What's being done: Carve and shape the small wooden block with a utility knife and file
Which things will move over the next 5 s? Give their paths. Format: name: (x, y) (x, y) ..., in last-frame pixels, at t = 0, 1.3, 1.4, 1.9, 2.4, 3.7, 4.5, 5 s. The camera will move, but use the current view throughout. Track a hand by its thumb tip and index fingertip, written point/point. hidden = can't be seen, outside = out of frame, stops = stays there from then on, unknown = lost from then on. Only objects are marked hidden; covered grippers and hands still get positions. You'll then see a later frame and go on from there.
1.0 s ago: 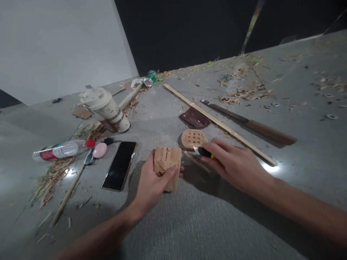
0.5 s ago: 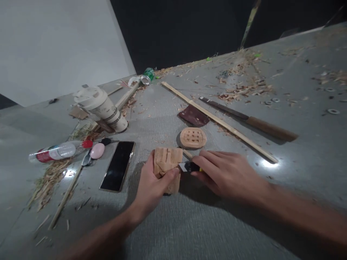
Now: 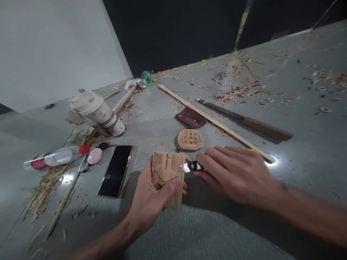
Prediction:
small carved wooden block: (170, 173) (166, 177) (164, 177) (163, 177) (166, 180) (165, 184) (167, 183) (166, 178)
yellow and black utility knife: (199, 166) (196, 168) (196, 164) (214, 136) (190, 174) (192, 177) (195, 174) (195, 163)
left hand: (182, 173)/(170, 163) (178, 177)/(167, 166) (179, 176)/(167, 163) (173, 177)/(165, 167) (178, 177)/(167, 170) (180, 181)/(168, 173) (179, 180)/(169, 172) (180, 177)/(171, 166)
right hand: (195, 171)/(201, 168) (192, 170)/(201, 169) (192, 166)/(201, 164) (217, 135)/(221, 140) (189, 174)/(196, 177) (191, 175)/(197, 179) (194, 176)/(200, 180) (193, 163)/(201, 160)

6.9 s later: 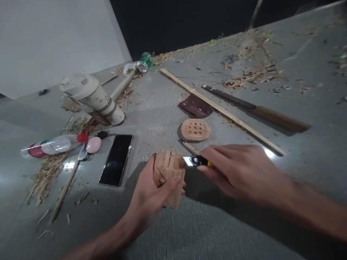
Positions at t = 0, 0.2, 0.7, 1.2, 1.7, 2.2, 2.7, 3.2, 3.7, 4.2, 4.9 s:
small carved wooden block: (170, 174) (170, 175) (172, 177) (177, 176) (175, 175) (177, 184) (170, 169) (172, 169) (173, 170) (174, 171) (167, 171)
yellow and black utility knife: (204, 162) (197, 167) (206, 162) (255, 109) (201, 165) (283, 84) (198, 165) (196, 167) (197, 168) (197, 168) (220, 140)
left hand: (183, 173)/(172, 163) (185, 174)/(173, 164) (186, 178)/(175, 164) (191, 180)/(179, 167) (182, 170)/(176, 162) (182, 181)/(179, 176) (175, 162)/(170, 156) (177, 165)/(173, 161) (178, 166)/(173, 162) (178, 169)/(173, 165) (172, 165)/(165, 158)
right hand: (201, 163)/(208, 166) (198, 166)/(204, 170) (198, 164)/(207, 162) (279, 122)/(272, 120) (200, 166)/(208, 169) (260, 95)/(268, 103) (197, 166)/(203, 168) (196, 168)/(201, 169) (195, 168)/(202, 170) (196, 168)/(204, 170) (216, 143)/(222, 143)

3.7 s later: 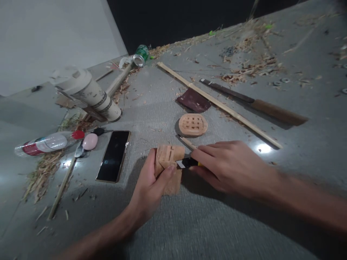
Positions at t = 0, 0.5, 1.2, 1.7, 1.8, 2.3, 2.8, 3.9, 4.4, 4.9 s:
small carved wooden block: (170, 165) (171, 166) (165, 166) (169, 169) (169, 169) (171, 170) (169, 169) (168, 167) (170, 167) (192, 196)
yellow and black utility knife: (195, 162) (195, 163) (218, 134) (194, 166) (194, 166) (195, 159) (195, 163) (196, 161) (198, 160) (248, 88)
left hand: (175, 161)/(171, 157) (175, 163)/(171, 160) (170, 160)/(163, 154) (173, 164)/(169, 160) (175, 164)/(170, 160) (176, 163)/(171, 158) (175, 163)/(170, 161) (173, 160)/(168, 156) (174, 164)/(170, 161) (190, 198)/(183, 193)
right hand: (193, 163)/(200, 165) (193, 163)/(201, 165) (214, 137)/(220, 137) (192, 166)/(200, 168) (192, 167)/(200, 169) (194, 161)/(201, 163) (193, 164)/(201, 165) (195, 161)/(202, 165) (195, 161)/(203, 160) (235, 106)/(238, 111)

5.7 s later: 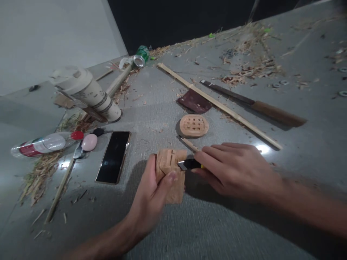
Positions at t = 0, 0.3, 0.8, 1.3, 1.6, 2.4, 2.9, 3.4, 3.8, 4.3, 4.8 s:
small carved wooden block: (171, 170) (170, 170) (173, 177) (172, 174) (187, 190) (172, 172) (171, 174) (171, 172) (168, 168) (159, 163) (179, 142)
yellow and black utility knife: (198, 165) (199, 158) (222, 128) (198, 166) (235, 113) (196, 169) (209, 148) (216, 139) (209, 139) stops
thin wooden-handled chisel: (190, 145) (190, 145) (190, 145) (190, 145) (190, 145) (190, 145) (190, 145) (190, 145) (194, 148) (206, 139) (227, 132)
left hand: (175, 167)/(172, 162) (175, 163)/(169, 158) (176, 170)/(172, 165) (176, 168)/(173, 162) (186, 186)/(183, 183) (177, 167)/(171, 164) (176, 167)/(170, 162) (177, 168)/(171, 162) (174, 172)/(165, 153) (169, 143)/(170, 123) (178, 135)/(187, 122)
right hand: (196, 164)/(204, 166) (194, 161)/(201, 159) (215, 130)/(222, 131) (197, 167)/(203, 170) (223, 121)/(234, 127) (195, 170)/(203, 172) (204, 151)/(210, 150) (209, 140)/(214, 138) (200, 157)/(210, 158) (211, 136)/(210, 134) (230, 114)/(232, 122)

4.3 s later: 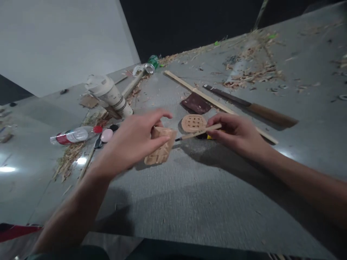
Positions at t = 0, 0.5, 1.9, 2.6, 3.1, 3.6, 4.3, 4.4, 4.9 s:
small carved wooden block: (161, 147) (178, 132) (181, 138) (181, 139) (182, 139) (173, 137) (162, 135) stops
thin wooden-handled chisel: (200, 132) (215, 125) (206, 132) (199, 135) (193, 135) (192, 136) (172, 120) (170, 118) (167, 118)
long metal file with wooden handle: (250, 106) (250, 106) (250, 106) (250, 106) (250, 106) (250, 106) (234, 87) (213, 95) (197, 116)
left hand: (169, 133)/(172, 118) (177, 128)/(186, 119) (180, 134)/(187, 127) (180, 135)/(181, 139) (189, 142)/(192, 143) (190, 141)/(186, 147) (175, 127)/(170, 133) (173, 125)/(168, 131) (172, 123)/(165, 129)
right hand: (205, 130)/(206, 129) (220, 112)/(223, 119) (198, 138)/(205, 136) (192, 137)/(195, 135) (187, 137)/(190, 134) (204, 138)/(204, 123) (244, 98)/(250, 111) (231, 108)/(240, 122) (214, 124)/(225, 135)

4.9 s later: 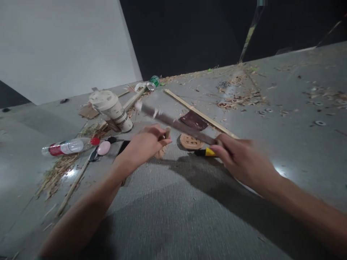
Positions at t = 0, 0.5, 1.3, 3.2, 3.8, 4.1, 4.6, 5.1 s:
long metal file with wooden handle: (195, 134) (195, 119) (195, 126) (194, 129) stops

